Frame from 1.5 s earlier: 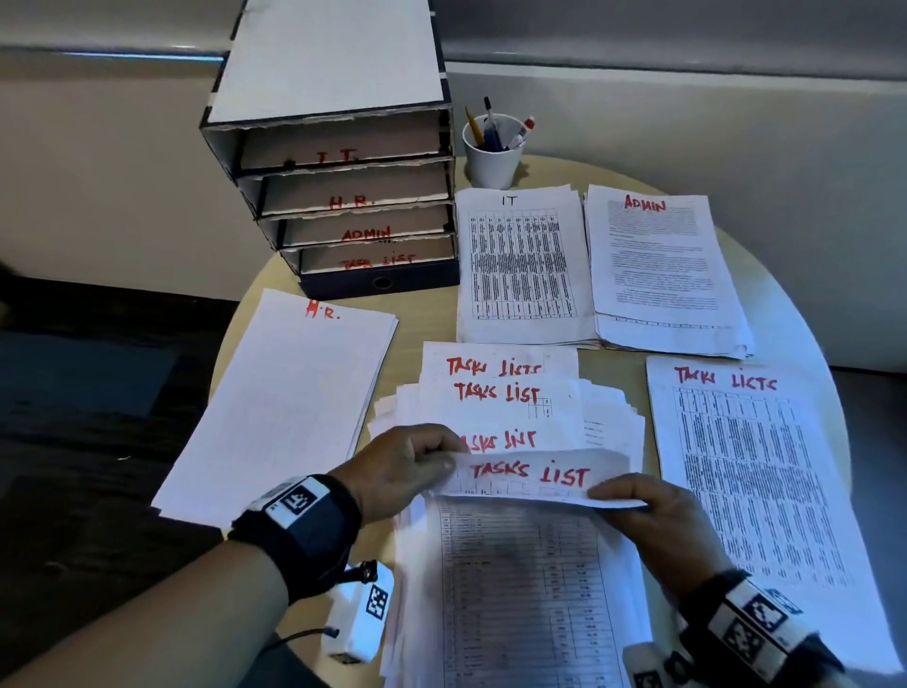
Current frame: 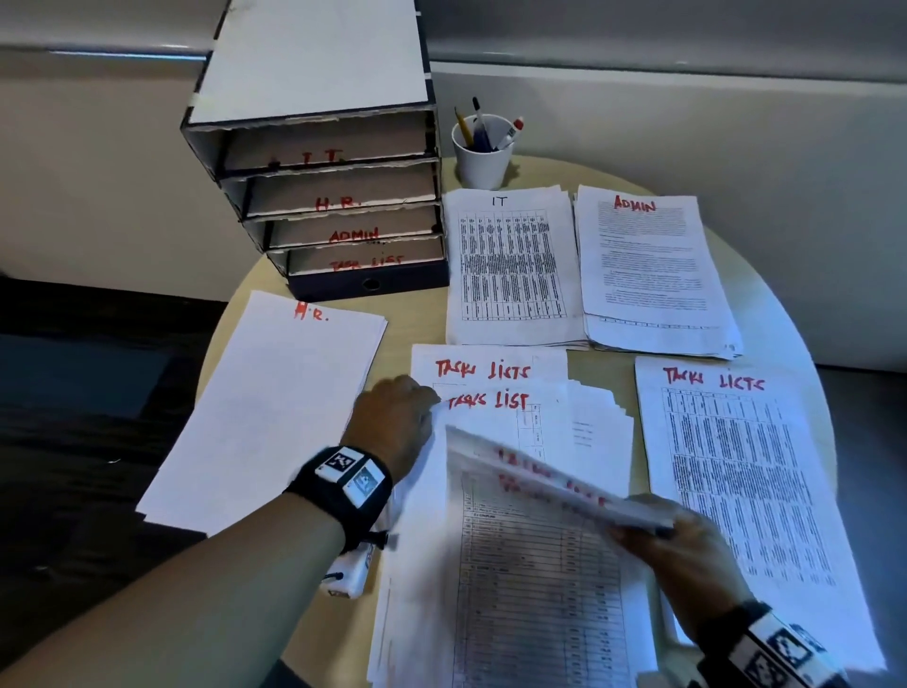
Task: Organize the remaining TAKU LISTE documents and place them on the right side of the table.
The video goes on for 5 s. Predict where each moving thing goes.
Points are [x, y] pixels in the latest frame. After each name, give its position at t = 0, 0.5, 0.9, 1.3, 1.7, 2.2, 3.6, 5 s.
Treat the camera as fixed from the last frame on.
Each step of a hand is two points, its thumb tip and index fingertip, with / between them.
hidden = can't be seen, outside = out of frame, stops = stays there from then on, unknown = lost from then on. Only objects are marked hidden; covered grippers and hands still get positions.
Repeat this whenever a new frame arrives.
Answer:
sheaf of papers marked TASKS LISTS: [539, 575] [531, 564] [540, 569] [531, 571] [543, 583] [537, 595] [545, 579] [547, 575]
left hand: [425, 418]/[434, 405] [435, 409]/[443, 392] [422, 416]/[420, 383] [410, 443]/[410, 412] [456, 464]/[472, 472] [425, 442]/[419, 405] [441, 401]/[448, 400] [415, 386]/[408, 408]
right hand: [606, 535]/[610, 523] [588, 511]/[587, 484] [599, 532]/[608, 533] [599, 543]/[605, 538] [613, 530]/[624, 462] [624, 544]/[615, 520] [622, 523]/[629, 476] [612, 505]/[618, 496]

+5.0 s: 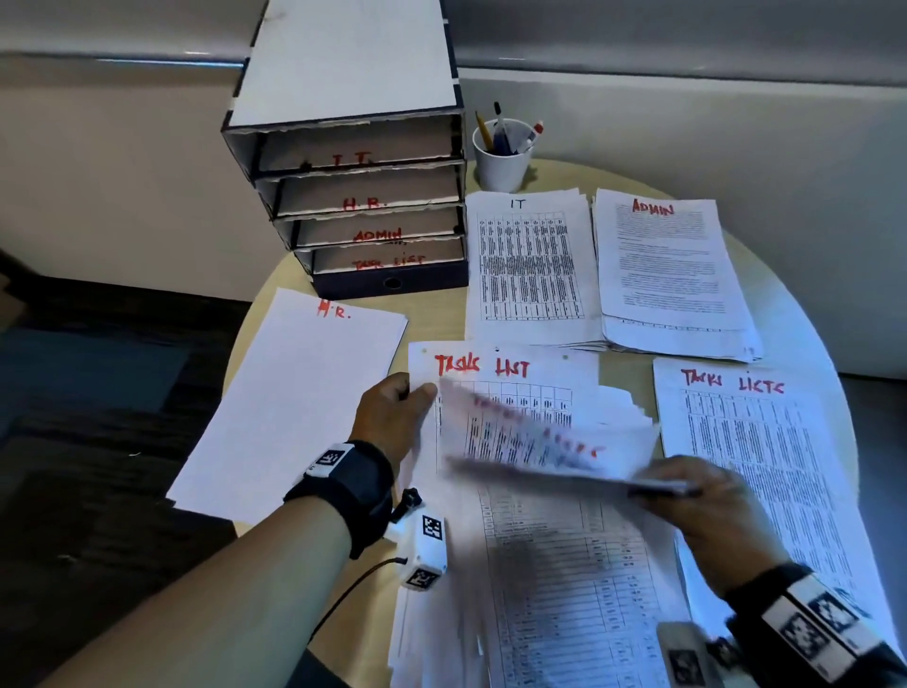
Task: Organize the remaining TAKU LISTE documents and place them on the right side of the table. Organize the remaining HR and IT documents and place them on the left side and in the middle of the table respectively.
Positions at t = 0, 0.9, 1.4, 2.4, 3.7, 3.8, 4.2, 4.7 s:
sheaf of papers marked TASKS LISTS: [567, 567] [547, 514] [525, 502] [567, 371] [804, 596] [829, 620] [779, 511] [763, 506]
left hand: [438, 382]/[430, 403] [487, 483]/[479, 463] [529, 406]/[543, 411] [487, 394]/[478, 358] unknown
right hand: [632, 501]/[638, 491] [632, 412]/[631, 411] [586, 434]/[598, 437] [614, 418]/[619, 428] unknown

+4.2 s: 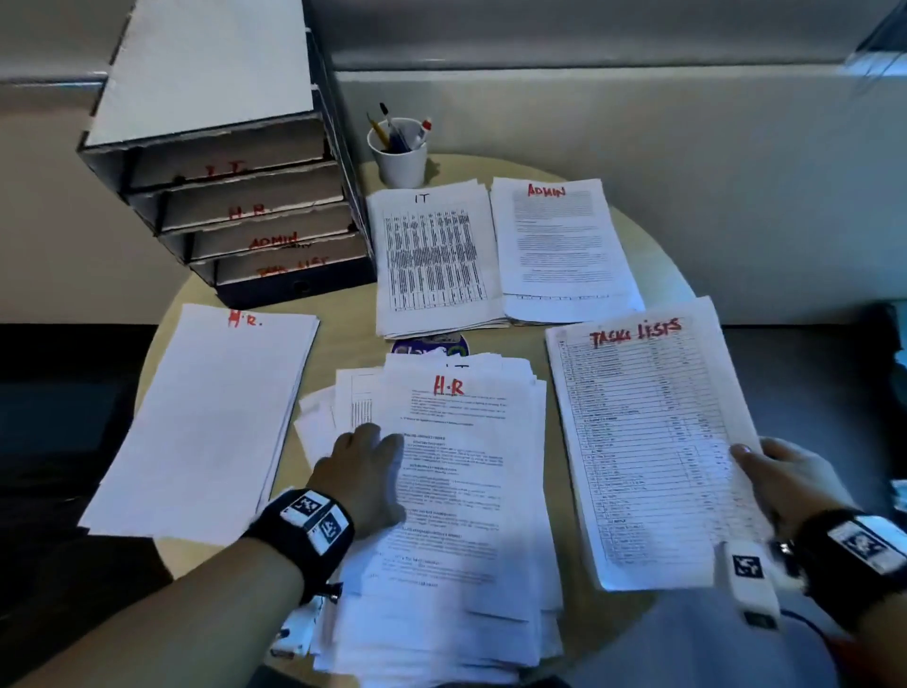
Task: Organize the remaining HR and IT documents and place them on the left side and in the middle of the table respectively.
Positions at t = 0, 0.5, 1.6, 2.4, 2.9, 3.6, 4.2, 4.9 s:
sheaf of papers marked TASKS LISTS: [655, 447] [630, 440] stops
sheaf of papers marked H.R.: [451, 504] [451, 504] [450, 499] [464, 565] [458, 537] [470, 540] [461, 541] [462, 544]
left hand: [408, 515]/[398, 437] [400, 487]/[377, 446] [372, 421]/[374, 423] [415, 407]/[396, 370] [379, 441]/[394, 428] [398, 416]/[381, 373] [408, 414]/[391, 402] [410, 409]/[405, 408]
right hand: [738, 450]/[732, 456] [675, 431]/[704, 404] [531, 435]/[524, 430] [522, 519]/[512, 508] [530, 464]/[530, 454] [536, 489]/[548, 449] [530, 502]/[521, 480] [526, 505]/[519, 477]

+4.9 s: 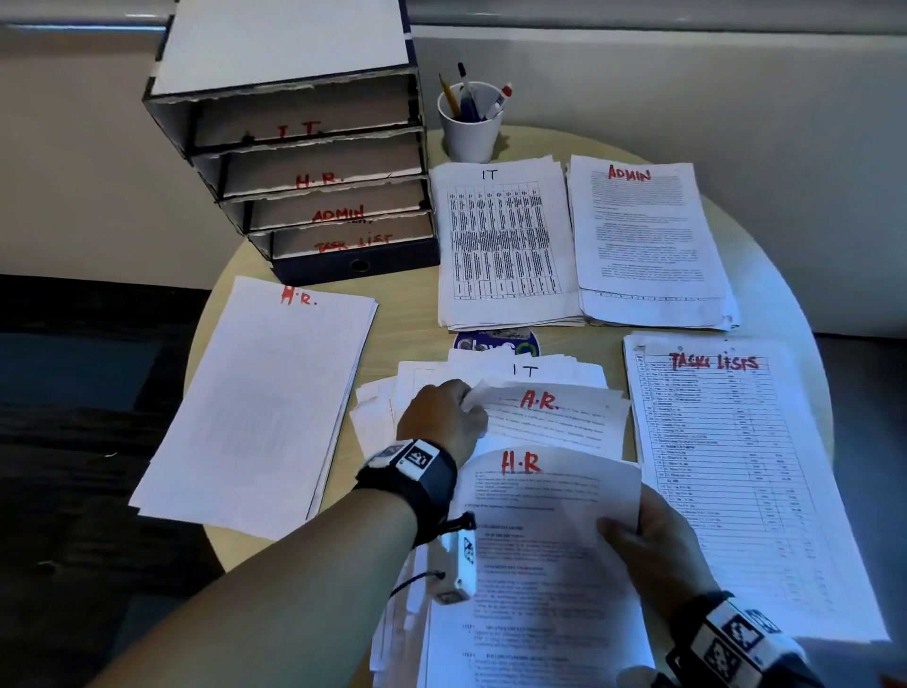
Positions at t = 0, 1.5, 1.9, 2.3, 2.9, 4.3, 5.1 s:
sheaf of papers marked H.R.: [536, 567] [540, 580] [546, 577] [544, 570] [555, 541] [496, 505] [547, 256]
left hand: [480, 412]/[474, 410] [472, 392]/[473, 363] [470, 403]/[478, 405] [444, 405]/[441, 421] [447, 414]/[433, 424] [465, 424]/[483, 423] [452, 381]/[410, 319]
right hand: [604, 528]/[598, 497] [621, 538]/[635, 544] [634, 535]/[657, 466] [623, 509]/[634, 457] [611, 446]/[614, 435] [527, 433]/[506, 380] [601, 386]/[621, 373]

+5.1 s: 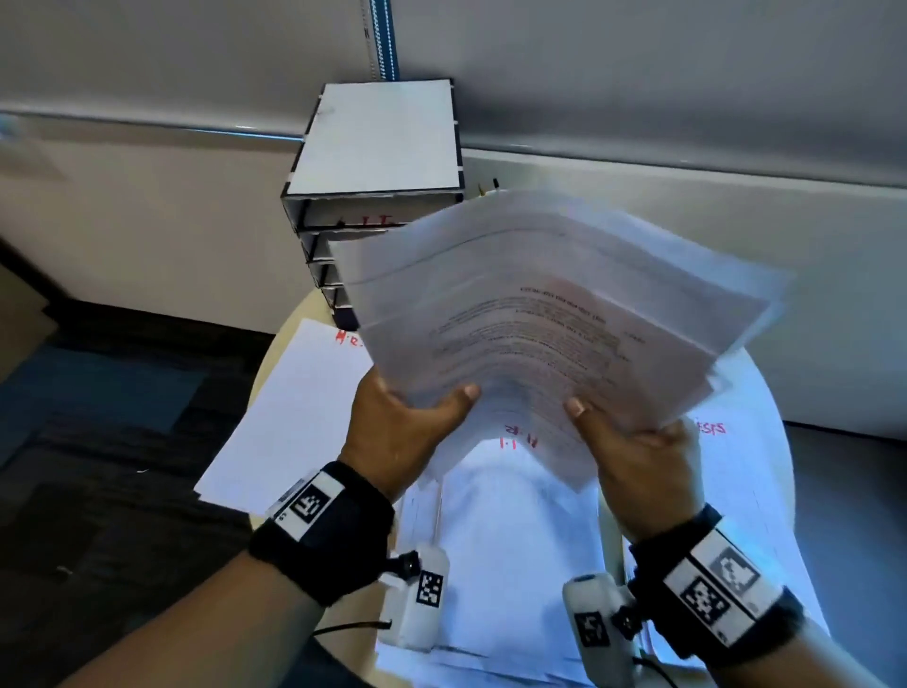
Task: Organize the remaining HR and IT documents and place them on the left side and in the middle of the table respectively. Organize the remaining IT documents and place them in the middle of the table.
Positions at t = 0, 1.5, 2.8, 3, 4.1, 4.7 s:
sheaf of papers marked H.R.: [539, 319] [427, 454] [318, 417] stops
sheaf of papers marked I.T.: [517, 546] [517, 546] [517, 546] [517, 546] [513, 520] [499, 497]
left hand: [471, 389]/[447, 351] [383, 464]/[398, 438] [471, 462]/[443, 431] [457, 459]/[448, 449] [421, 467]/[421, 451] [407, 504]/[418, 495]
right hand: [569, 406]/[582, 398] [462, 432]/[454, 426] [540, 536]/[565, 498] [538, 556]/[551, 494] [568, 531]/[575, 534] [592, 529]/[582, 510]

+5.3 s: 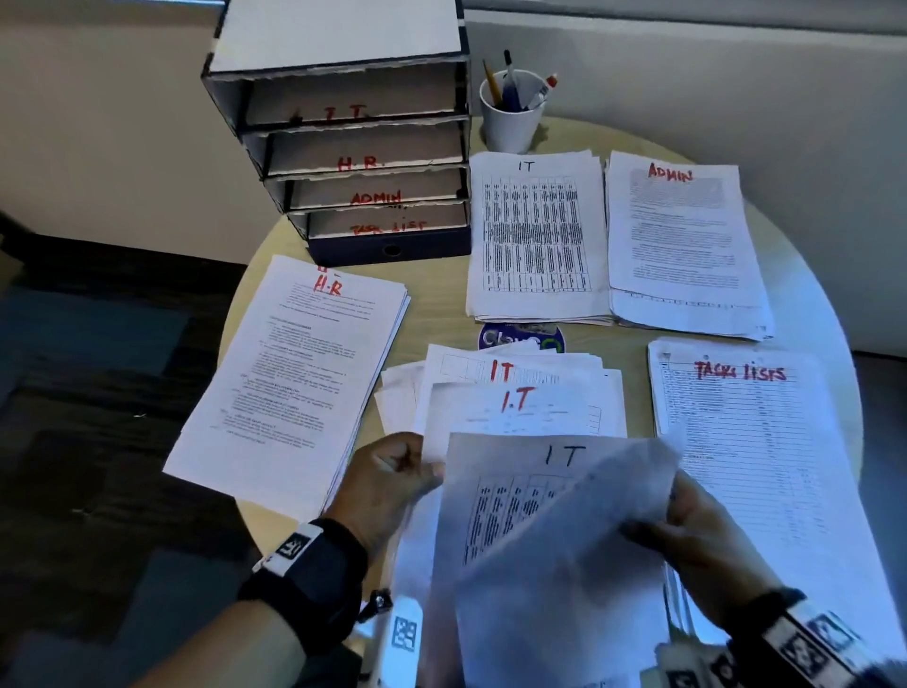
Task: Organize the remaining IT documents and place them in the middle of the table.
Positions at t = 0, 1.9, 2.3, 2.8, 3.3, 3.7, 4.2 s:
sheaf of papers marked I.T.: [553, 553] [529, 545] [590, 546] [565, 580] [542, 525] [534, 553] [541, 574]
left hand: [453, 473]/[447, 464] [444, 406]/[431, 388] [480, 413]/[451, 399] [449, 429]/[450, 418] [431, 409]/[428, 408] [413, 442]/[422, 411] [430, 458]/[444, 432]
right hand: [621, 531]/[618, 474] [580, 507]/[591, 501] [650, 551]/[666, 488] [636, 590]/[631, 530] [599, 476]/[614, 468] [588, 527]/[592, 515] [605, 568]/[601, 557]

